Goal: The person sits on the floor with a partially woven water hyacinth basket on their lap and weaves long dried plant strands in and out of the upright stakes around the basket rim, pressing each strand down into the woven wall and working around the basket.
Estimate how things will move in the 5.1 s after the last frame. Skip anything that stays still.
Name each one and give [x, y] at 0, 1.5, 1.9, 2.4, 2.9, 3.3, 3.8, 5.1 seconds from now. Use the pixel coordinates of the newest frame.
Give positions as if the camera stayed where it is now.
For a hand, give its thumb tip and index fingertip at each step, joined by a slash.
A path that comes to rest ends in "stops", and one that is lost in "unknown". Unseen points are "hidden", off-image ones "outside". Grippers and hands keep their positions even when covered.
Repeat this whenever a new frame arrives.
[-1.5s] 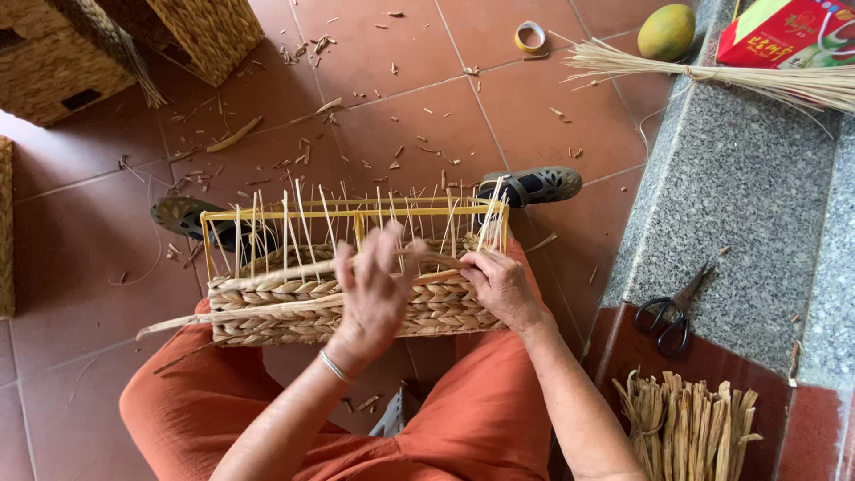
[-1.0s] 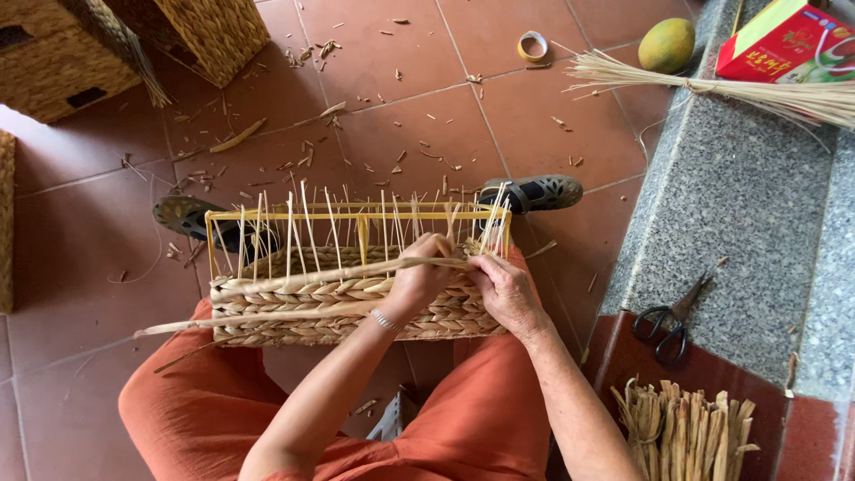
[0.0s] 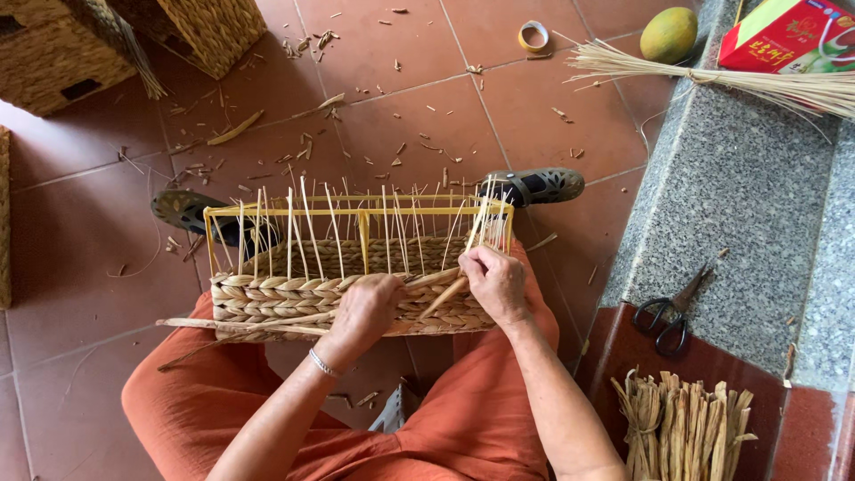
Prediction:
long pale water hyacinth strand: [314, 318] [317, 233] [278, 280] [280, 312] [277, 285] [275, 286] [292, 331] [406, 313]
tan water hyacinth strand: [314, 330] hidden [388, 329] [392, 319] [399, 271] [365, 174] [329, 227] [359, 266]
left hand: [399, 288]/[397, 289] [432, 245]/[435, 247] [404, 288]/[409, 273] [364, 286]/[358, 277] [364, 290]/[383, 274] [400, 285]/[406, 268] [412, 274]/[421, 277] [254, 285]/[240, 275]
right hand: [463, 255]/[468, 258] [458, 258]/[454, 256] [439, 269]/[433, 266] [441, 260]/[444, 251] [437, 295]/[424, 270] [431, 270]/[436, 260] [437, 261]/[432, 259] [504, 259]/[519, 241]

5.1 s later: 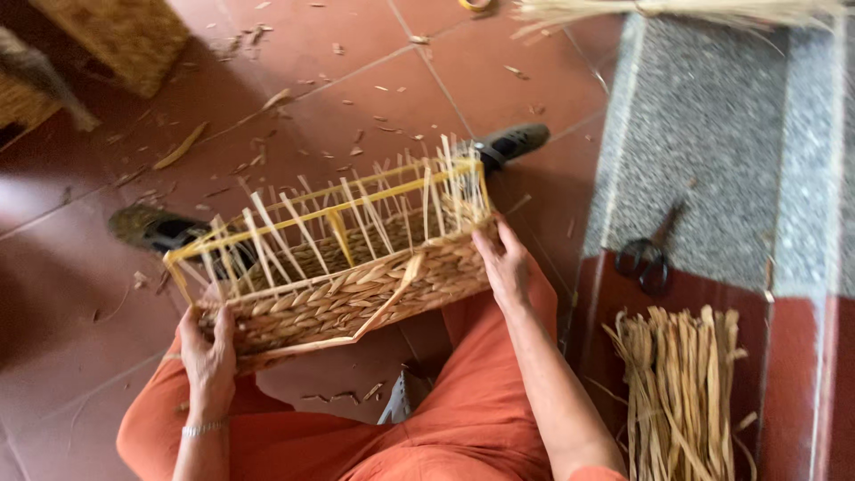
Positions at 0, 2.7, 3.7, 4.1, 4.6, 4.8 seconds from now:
long pale water hyacinth strand: [387, 305] [321, 340] [281, 304] [286, 301] [263, 313] [274, 308]
tan water hyacinth strand: [341, 271] [341, 271] [312, 267] [317, 259] [347, 251] [313, 262]
thin water hyacinth strand: hidden hidden [264, 372] [282, 358] [227, 323] [249, 327]
left hand: [225, 307]/[209, 300] outside [415, 246]/[402, 240] [382, 289]/[377, 270] [315, 258]/[323, 250] [365, 284]/[376, 260]
right hand: [474, 233]/[487, 211] [420, 269]/[416, 262] [420, 237]/[418, 234] [407, 224]/[405, 207] [405, 243]/[394, 234] [406, 231]/[400, 227]

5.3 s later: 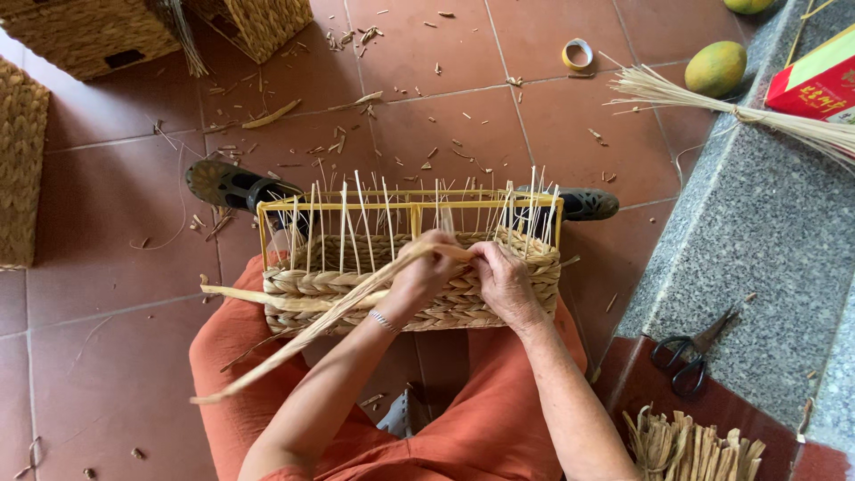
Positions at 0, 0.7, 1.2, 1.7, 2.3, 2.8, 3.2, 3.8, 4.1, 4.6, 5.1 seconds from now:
long pale water hyacinth strand: [327, 303] [304, 330] [299, 329] [305, 291] [330, 240] [332, 264] [295, 297] [284, 294] [229, 291] [282, 282] [284, 283]
tan water hyacinth strand: [382, 265] [402, 275] [388, 283] [297, 284] [310, 269] [322, 287] [290, 286] [326, 302] [326, 300] [361, 295] [386, 125]
thin water hyacinth strand: [341, 307] [302, 347] [287, 308] hidden hidden hidden [385, 324] [381, 324] [378, 320] [390, 253] [403, 179]
left hand: [458, 244]/[456, 244] [377, 281]/[380, 276] [375, 299]/[370, 294] [380, 259]/[379, 260] [438, 239]/[435, 237] [409, 267]/[434, 272] [364, 282]/[365, 276] [248, 310]/[243, 293] [216, 312]/[213, 279] [350, 299]/[354, 283] [410, 251]/[419, 245]
right hand: [477, 257]/[474, 251] [460, 256]/[465, 258] [461, 244]/[463, 227] [451, 273]/[444, 263] [459, 258]/[454, 254] [444, 255]/[444, 253] [439, 257]/[442, 259] [444, 250]/[449, 254] [439, 248]/[445, 242] [421, 277]/[417, 263] [430, 238]/[436, 218]

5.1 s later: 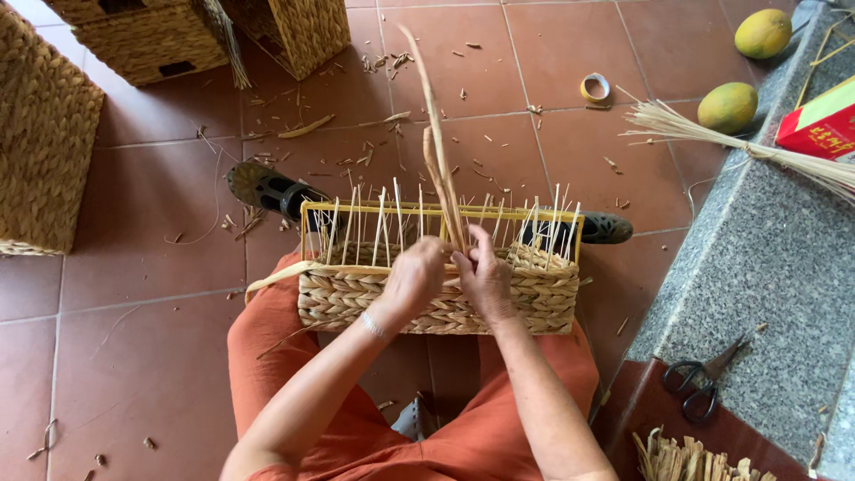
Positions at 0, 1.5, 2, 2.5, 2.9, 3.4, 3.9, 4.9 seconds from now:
long pale water hyacinth strand: [334, 269] [316, 294] [316, 294] [332, 303] [330, 290] [346, 293] [332, 256] [330, 260]
tan water hyacinth strand: [436, 134] [473, 219] [457, 246] [385, 292] [310, 265] [333, 270] [317, 271] [374, 313]
thin water hyacinth strand: [438, 187] [420, 244] [417, 280] hidden hidden hidden hidden hidden
left hand: [441, 253]/[449, 248] [432, 265]/[422, 268] [408, 275]/[405, 280] [329, 286]/[343, 304] [321, 256]/[324, 250] [327, 306]/[332, 298] [400, 286]/[416, 265] [360, 277]/[357, 260]
right hand: [458, 244]/[466, 224] [450, 255]/[449, 248] [570, 264]/[586, 260] [556, 261]/[581, 250] [552, 269]/[580, 258] [440, 279]/[434, 263] [432, 266]/[431, 262] [422, 271]/[421, 265]

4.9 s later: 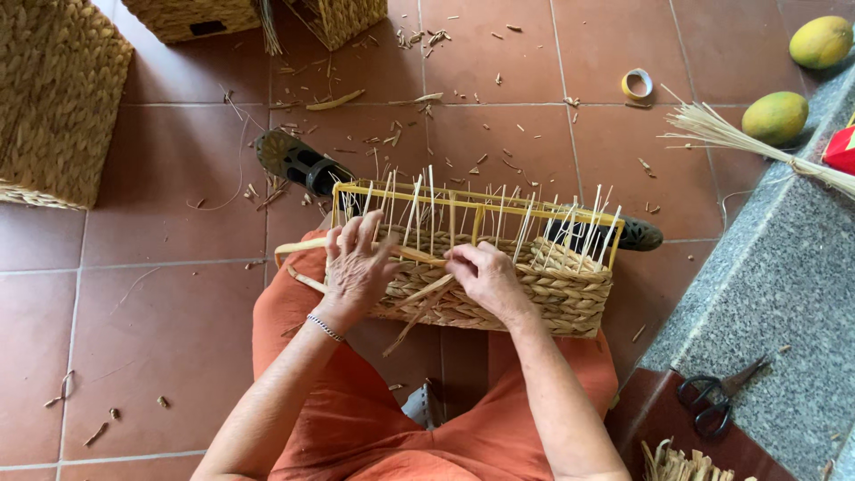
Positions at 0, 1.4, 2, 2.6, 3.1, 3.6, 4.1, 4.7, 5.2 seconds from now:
long pale water hyacinth strand: [367, 244] [333, 259] [335, 272] [330, 295] [333, 285] [368, 287] [316, 224] [330, 257] [305, 270]
tan water hyacinth strand: [401, 301] [329, 256] [388, 180] [345, 233] [331, 279] [335, 251] [320, 247] [304, 260] [277, 274]
left hand: [392, 263]/[392, 246] [385, 263]/[392, 250] [431, 242]/[425, 241] [409, 281]/[410, 250] [369, 269]/[369, 266] [359, 294]/[357, 284] [389, 282]/[403, 262] [409, 227]/[411, 229] [383, 275]/[388, 248]
right hand: [453, 263]/[452, 256] [439, 267]/[435, 260] [448, 259]/[442, 249] [432, 260]/[431, 256] [430, 246]/[437, 238] [419, 245]/[416, 242] [426, 256]/[426, 251] [430, 255]/[426, 247] [413, 254]/[409, 250]

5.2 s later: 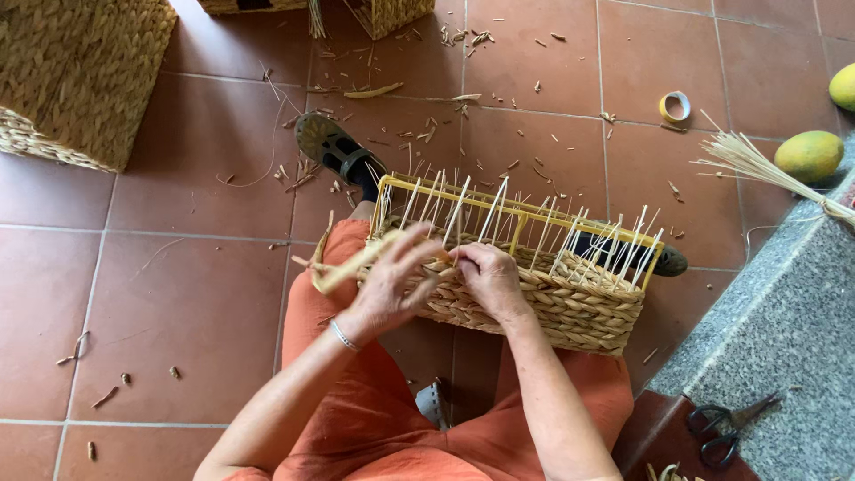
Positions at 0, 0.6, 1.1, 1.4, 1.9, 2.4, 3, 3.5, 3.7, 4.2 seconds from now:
long pale water hyacinth strand: [358, 262] [361, 280] [350, 248] [359, 244] [347, 260] [357, 269] [362, 272] [296, 230] [367, 224] [333, 183]
tan water hyacinth strand: [321, 261] [395, 247] [344, 246] [416, 193] [406, 199] [370, 240] [360, 227] [342, 218] [343, 216] [363, 262]
left hand: [427, 274]/[435, 248] [389, 268]/[381, 243] [402, 257]/[408, 244] [427, 264]/[437, 253] [433, 255]/[432, 260] [386, 250]/[390, 236] [364, 282]/[366, 262] [404, 269]/[414, 257] [419, 252]/[418, 247] [388, 215]/[402, 225]
right hand: [455, 255]/[451, 251] [457, 241]/[470, 221] [442, 263]/[440, 254] [451, 256]/[452, 253] [446, 249]/[445, 239] [437, 252]/[440, 250] [429, 235]/[422, 231] [436, 246]/[436, 242] [441, 248]/[439, 245] [434, 241]/[430, 239]

